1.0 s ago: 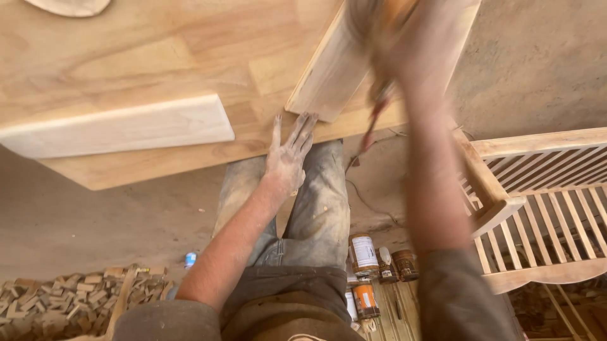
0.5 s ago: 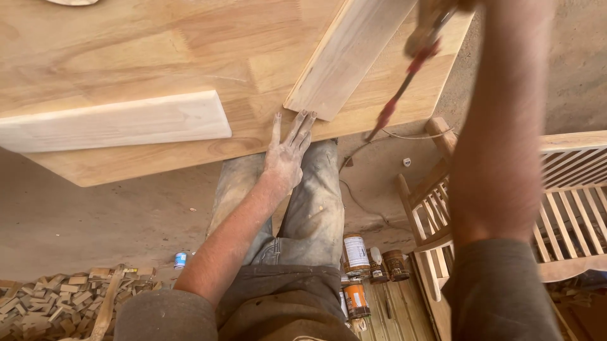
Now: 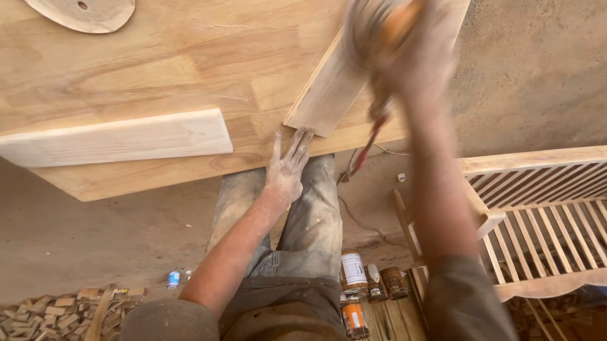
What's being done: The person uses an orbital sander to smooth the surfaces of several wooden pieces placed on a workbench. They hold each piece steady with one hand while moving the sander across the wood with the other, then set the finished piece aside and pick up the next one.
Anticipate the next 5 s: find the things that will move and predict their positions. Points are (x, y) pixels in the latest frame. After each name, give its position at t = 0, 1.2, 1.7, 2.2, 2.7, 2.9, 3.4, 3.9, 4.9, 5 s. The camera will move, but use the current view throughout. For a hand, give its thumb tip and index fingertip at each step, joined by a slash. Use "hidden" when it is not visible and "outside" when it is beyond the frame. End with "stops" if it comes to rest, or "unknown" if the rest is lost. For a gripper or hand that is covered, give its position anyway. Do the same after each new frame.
orange orbital sander: (389, 30) (349, 55) (386, 23) outside (376, 40) (424, 6) (368, 55) (386, 32) (395, 177) (393, 176)
left hand: (296, 176)/(308, 145) (292, 175)/(299, 147) (297, 176)/(300, 142) (297, 174)/(303, 143) (294, 171)/(299, 143) (294, 175)/(300, 138) (296, 172)/(302, 144) (293, 171)/(297, 143) (334, 124)/(349, 67) (330, 129)/(346, 75)
right hand: (378, 39)/outside (342, 68)/(359, 23) (383, 31)/outside (413, 2)/outside (372, 42)/(402, 3) (398, 8)/outside (363, 59)/(401, 24) (389, 31)/outside (381, 186)/(412, 175) (378, 186)/(410, 173)

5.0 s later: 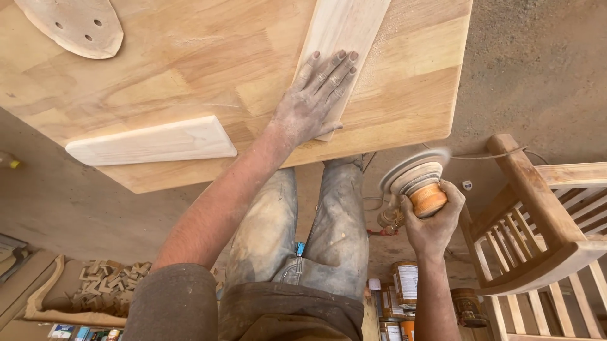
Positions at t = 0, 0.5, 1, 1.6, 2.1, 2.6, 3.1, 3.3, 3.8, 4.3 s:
orange orbital sander: (421, 186) (413, 167) (332, 100) (355, 77) (347, 41) (358, 57) (358, 134) (389, 159) (410, 127) (370, 102)
pale wooden plank with rounded end: (343, 41) (343, 41) (343, 41) (343, 41) (343, 41) (343, 41) (343, 41) (343, 41) (335, 23) (336, 79)
left hand: (344, 131)/(356, 69) (329, 108)/(298, 60) (302, 130)/(274, 101) (304, 131)/(295, 105) (307, 129)/(299, 102) (310, 124)/(299, 97) (312, 124)/(295, 93) (344, 107)/(303, 67) (362, 90)/(316, 46) (326, 147)/(285, 110)
right hand: (402, 197)/(442, 183) (395, 179)/(436, 160) (326, 120)/(331, 88) (342, 97)/(358, 56) (343, 67)/(360, 27) (358, 70)/(378, 24) (351, 152)/(376, 120) (374, 173)/(421, 148) (397, 144)/(444, 121) (356, 129)/(377, 91)

